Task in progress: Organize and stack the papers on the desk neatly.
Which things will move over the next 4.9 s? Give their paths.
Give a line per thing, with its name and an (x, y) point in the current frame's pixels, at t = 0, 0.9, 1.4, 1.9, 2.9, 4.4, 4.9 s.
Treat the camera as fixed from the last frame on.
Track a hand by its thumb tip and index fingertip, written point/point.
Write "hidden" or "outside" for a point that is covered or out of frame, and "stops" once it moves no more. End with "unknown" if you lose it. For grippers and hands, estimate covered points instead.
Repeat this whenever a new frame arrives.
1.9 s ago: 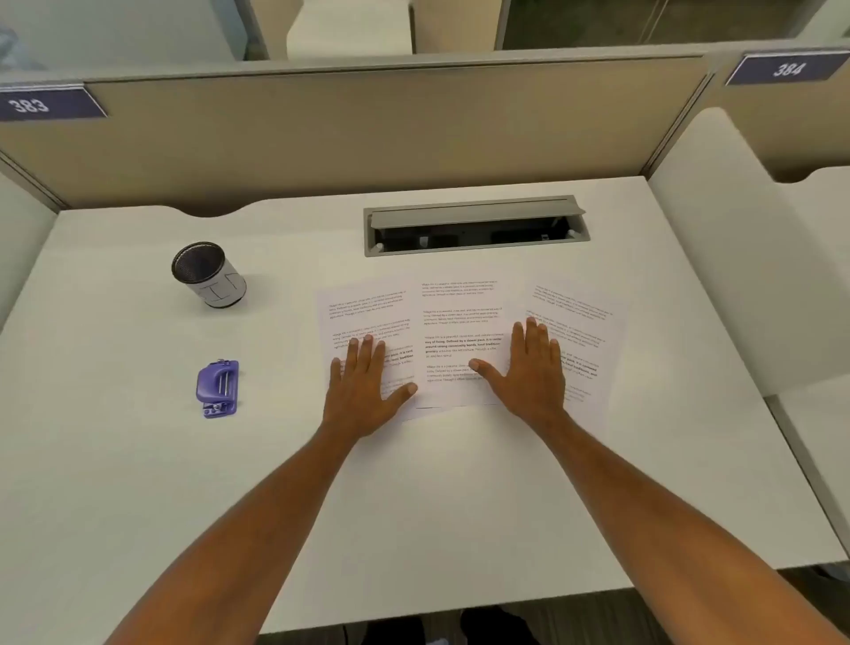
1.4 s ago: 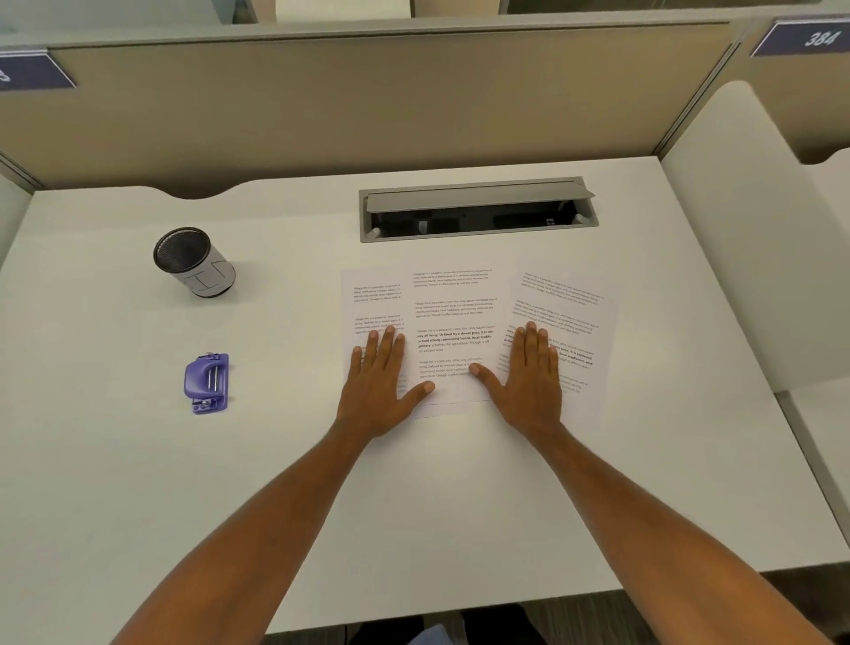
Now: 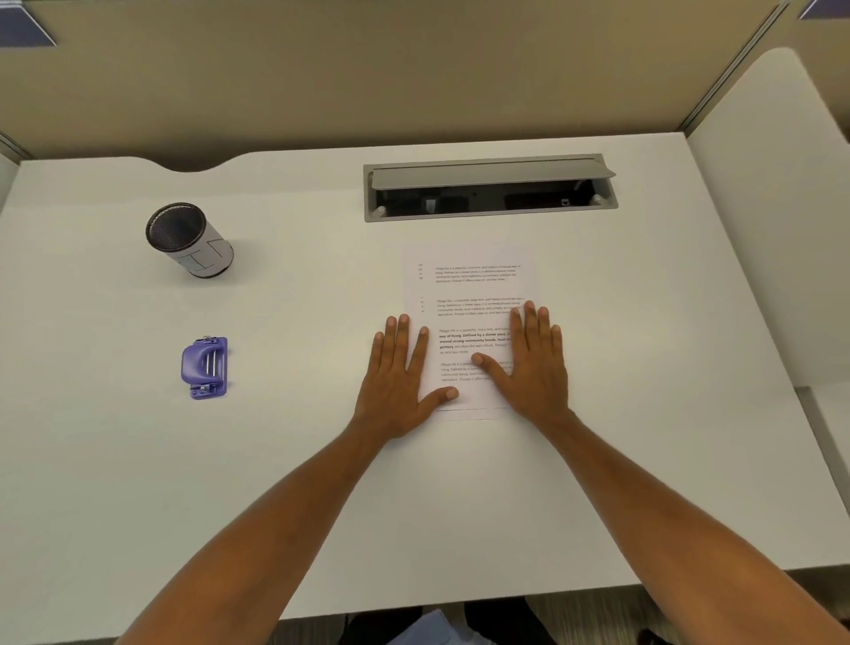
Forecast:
stack of printed white papers: (473, 328) (472, 328) (469, 328) (475, 326) (470, 287) (435, 265) (426, 256)
left hand: (452, 390)/(419, 329) (418, 390)/(418, 351) (420, 391)/(419, 351) (419, 383)/(416, 349) (423, 292)/(413, 273) (415, 289)/(400, 268) (410, 297)/(393, 269)
right hand: (481, 357)/(523, 311) (499, 368)/(530, 354) (493, 334)/(525, 318) (512, 338)/(519, 324) (506, 309)/(518, 281) (498, 324)/(505, 303) (489, 310)/(501, 280)

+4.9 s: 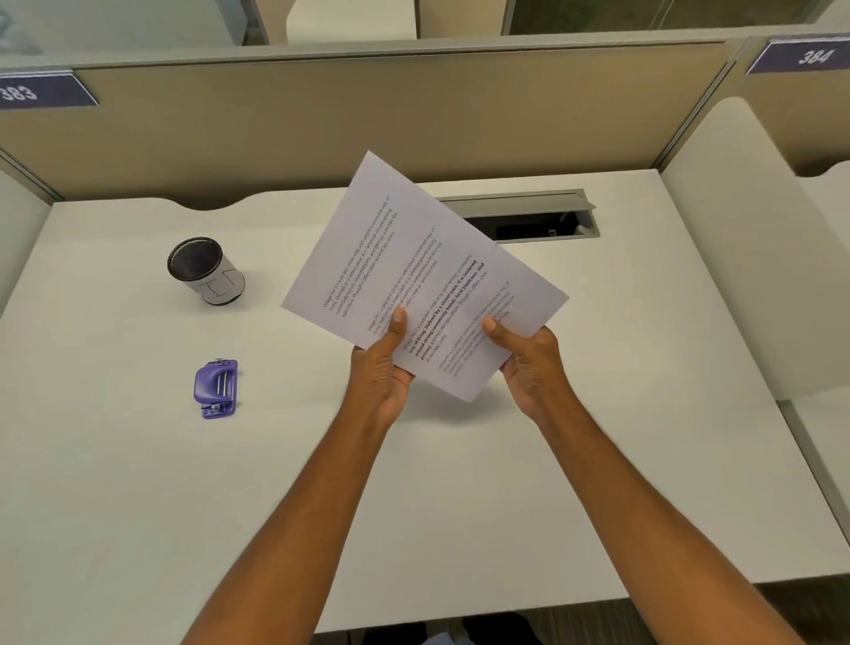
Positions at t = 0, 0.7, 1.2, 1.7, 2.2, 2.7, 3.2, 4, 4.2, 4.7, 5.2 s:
stack of printed white papers: (422, 279) (447, 321) (461, 336) (457, 341) (438, 295) (447, 286) (445, 311) (446, 318) (446, 316) (383, 271) (432, 290)
left hand: (408, 317)/(392, 291) (393, 325)/(384, 304) (411, 345)/(401, 327) (406, 347)/(397, 327) (382, 329)/(365, 304) (401, 341)/(383, 317) (412, 313)/(408, 294) (416, 322)/(409, 298) (414, 320)/(407, 299) (376, 313)/(367, 292) (316, 306)/(331, 289)
right hand: (481, 328)/(491, 301) (503, 330)/(510, 312) (504, 348)/(513, 326) (499, 357)/(510, 332) (514, 346)/(516, 331) (480, 320)/(487, 300) (483, 321)/(487, 298) (473, 329)/(480, 309) (474, 328)/(480, 307) (482, 337)/(482, 320) (495, 321)/(500, 301)

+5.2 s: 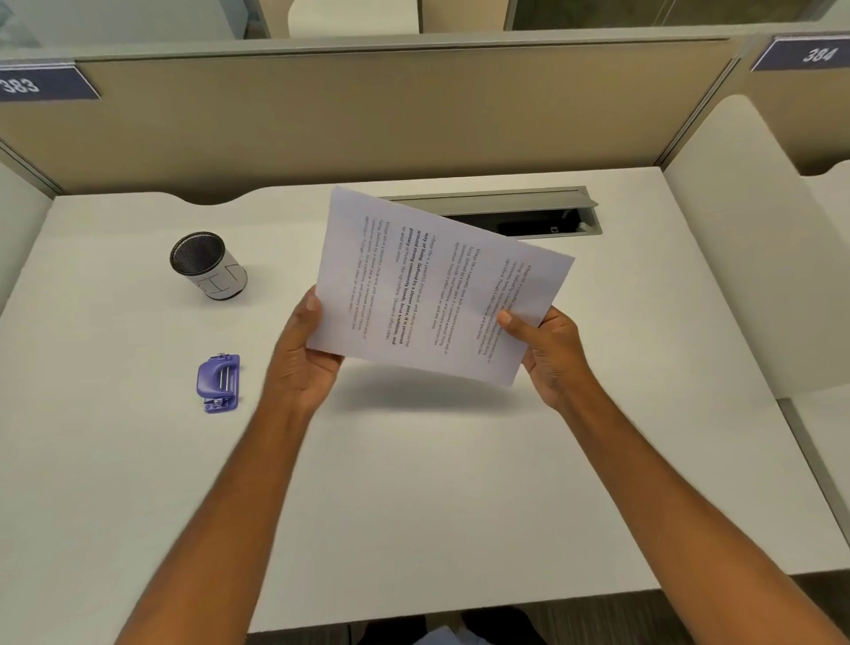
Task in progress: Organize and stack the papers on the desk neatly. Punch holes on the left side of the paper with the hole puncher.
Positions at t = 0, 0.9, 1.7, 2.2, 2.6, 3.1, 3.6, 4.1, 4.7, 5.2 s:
stack of printed white papers: (436, 286) (446, 333) (440, 288) (463, 306) (469, 335) (459, 341) (458, 347) stops
purple hole puncher: (219, 382) (219, 382) (219, 382) (219, 382) (219, 382) (219, 382) (219, 382) (216, 382) (213, 383) (273, 366)
left hand: (320, 301)/(334, 284) (393, 336)/(384, 319) (387, 336)/(375, 308) (421, 352)/(414, 337) (415, 344)/(422, 341) (418, 346)/(420, 337) (393, 358)/(398, 355) (243, 368)/(244, 354) (213, 372)/(209, 367) (271, 358)/(268, 354)
right hand: (498, 317)/(503, 297) (502, 342)/(508, 318) (508, 332)/(509, 310) (482, 328)/(493, 304) (495, 344)/(497, 320) (493, 348)/(492, 329) (488, 354)/(489, 334) stops

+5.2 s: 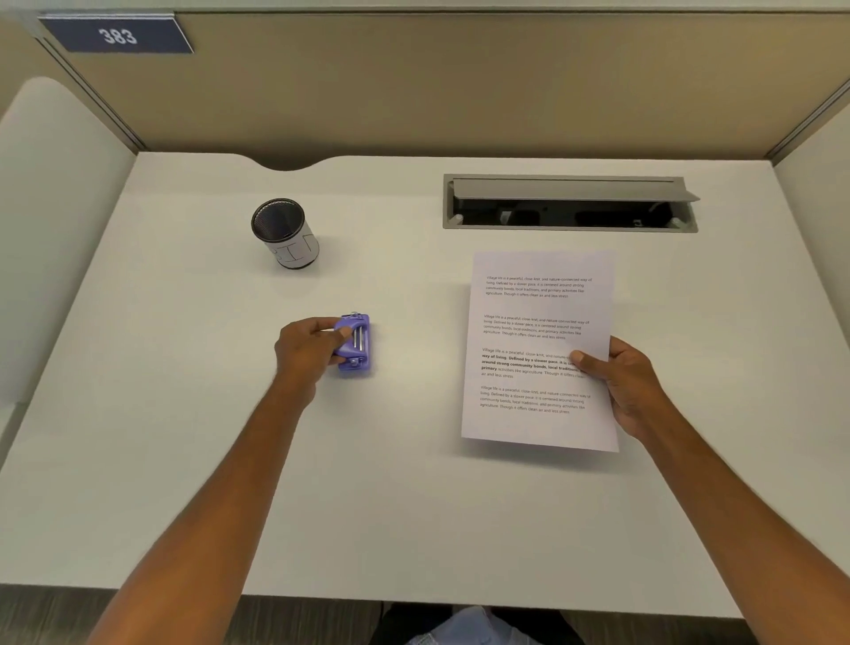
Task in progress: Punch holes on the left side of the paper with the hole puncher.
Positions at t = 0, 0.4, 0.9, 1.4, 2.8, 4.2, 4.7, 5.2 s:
stack of printed white papers: (541, 347) (563, 349) (581, 361) (570, 364) (551, 363) (545, 369) stops
purple hole puncher: (351, 342) (436, 341) (482, 357) (489, 358) (486, 357) stops
left hand: (345, 333)/(341, 328) (431, 330)/(427, 327) (479, 345)/(475, 341) (482, 341)/(469, 340) (483, 350)/(466, 342) (473, 315)/(460, 318) (488, 346)/(460, 337) (480, 354)/(455, 350)
right hand: (569, 358)/(572, 337) (593, 360)/(594, 340) (611, 371)/(611, 351) (599, 372)/(601, 354) (580, 372)/(581, 352) (613, 366)/(618, 359) (628, 367)/(629, 362) (619, 360)/(620, 356)

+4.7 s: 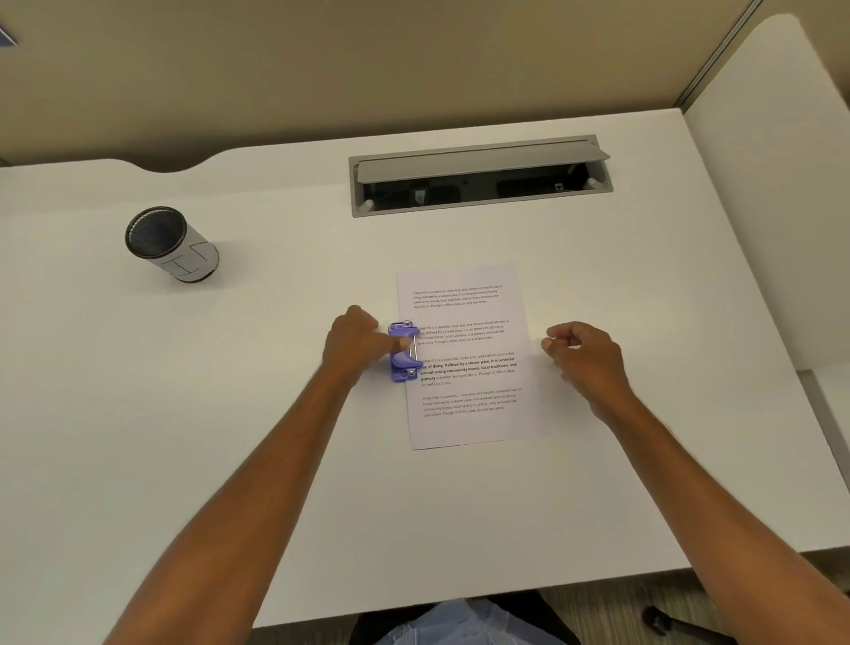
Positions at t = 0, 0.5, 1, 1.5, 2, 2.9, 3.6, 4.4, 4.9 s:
stack of printed white papers: (467, 355) (467, 355) (467, 355) (467, 355) (466, 358) (458, 356) (464, 355) (499, 331) (521, 320)
left hand: (405, 340)/(375, 334) (401, 348)/(377, 346) (400, 349)/(379, 351) (407, 345)/(388, 353) (417, 424)/(385, 427) (416, 436)/(390, 426) (416, 437)/(398, 428) (432, 400)/(437, 402) (445, 367)/(447, 367)
right hand: (547, 342)/(548, 336) (539, 336)/(541, 331) (534, 335)/(537, 330) (533, 343)/(538, 338) (541, 380)/(547, 375) (520, 380)/(541, 385) (519, 374)/(526, 372) (562, 373)/(569, 364) (586, 372)/(593, 361)

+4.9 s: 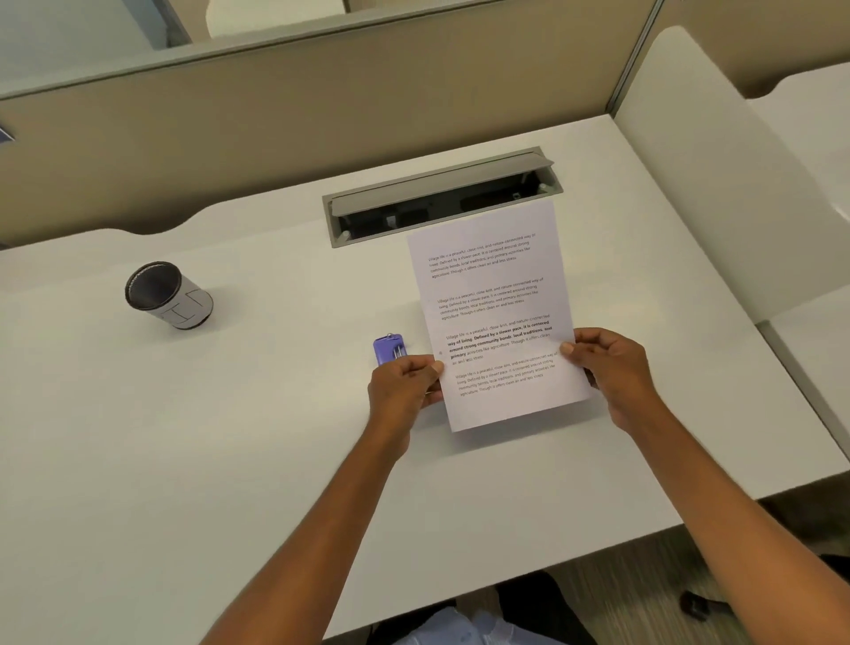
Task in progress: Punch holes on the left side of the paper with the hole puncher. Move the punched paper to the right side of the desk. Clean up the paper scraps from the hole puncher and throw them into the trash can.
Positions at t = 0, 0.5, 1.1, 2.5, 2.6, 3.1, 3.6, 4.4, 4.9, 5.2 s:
stack of printed white papers: (498, 314) (545, 283) (605, 260) (624, 246) stops
purple hole puncher: (390, 352) (390, 352) (390, 352) (390, 352) (390, 352) (390, 352) (390, 362) (388, 362) (272, 385) (213, 406)
left hand: (435, 366)/(437, 366) (488, 325)/(488, 328) (565, 283)/(561, 288) (563, 280)/(562, 287) (543, 282)/(543, 291) (395, 333)/(400, 341) (383, 367)/(390, 368) (384, 364)/(387, 360) (255, 394)/(261, 384) (190, 417)/(197, 407)
right hand: (563, 350)/(567, 339) (617, 314)/(620, 301) (672, 266)/(675, 253) (620, 268)/(623, 252) (591, 274)/(593, 257) (440, 344)/(436, 323) (406, 369)/(400, 369) (403, 367)/(395, 359) (292, 389)/(276, 389) (236, 413)/(224, 420)

